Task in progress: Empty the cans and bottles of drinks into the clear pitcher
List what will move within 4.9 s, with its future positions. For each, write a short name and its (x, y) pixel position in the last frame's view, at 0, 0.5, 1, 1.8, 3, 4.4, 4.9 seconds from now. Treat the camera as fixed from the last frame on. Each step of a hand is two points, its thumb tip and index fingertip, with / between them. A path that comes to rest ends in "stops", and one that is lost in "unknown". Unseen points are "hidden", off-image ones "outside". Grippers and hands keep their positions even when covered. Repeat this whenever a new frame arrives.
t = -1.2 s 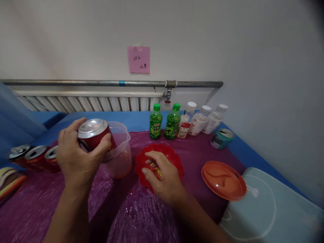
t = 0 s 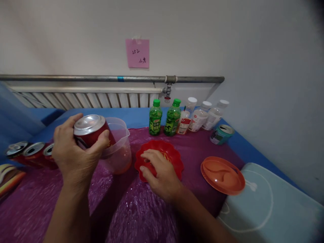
red drink can: (94, 132) (93, 132) (93, 133) (90, 133) (77, 159) hidden (83, 160)
teal, green and white drink can: (222, 134) (222, 134) (222, 134) (222, 134) (222, 134) (222, 136) (138, 188)
left hand: (105, 129)/(82, 111) (105, 129)/(82, 111) (105, 130)/(81, 111) (100, 129)/(78, 111) (89, 163)/(80, 159) unknown
right hand: (143, 166)/(137, 157) (142, 167)/(136, 159) (145, 164)/(140, 156) (144, 165)/(140, 162) (142, 169)/(137, 168) (220, 134)/(224, 127) (138, 220)/(135, 166)

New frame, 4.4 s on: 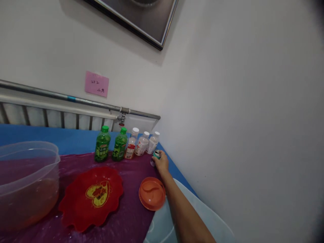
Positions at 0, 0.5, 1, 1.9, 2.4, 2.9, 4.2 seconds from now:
teal, green and white drink can: (155, 158) (39, 232) outside outside outside outside outside
right hand: (154, 156)/(157, 150) outside/(54, 192) (33, 219)/(43, 180) (75, 196)/(72, 180) (78, 194)/(74, 180) (79, 193)/(74, 180) (77, 194)/(72, 183)

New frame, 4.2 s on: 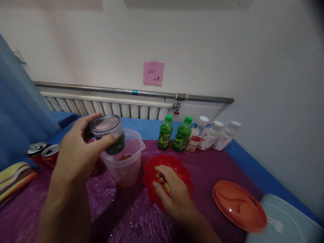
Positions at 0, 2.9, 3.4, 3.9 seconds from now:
teal, green and white drink can: (109, 134) (121, 143) (116, 141) (111, 139)
left hand: (117, 132)/(101, 112) (124, 142)/(116, 125) unknown
right hand: (158, 181)/(152, 169) (144, 178)/(144, 149) (144, 173)/(145, 150) (147, 171)/(143, 149)

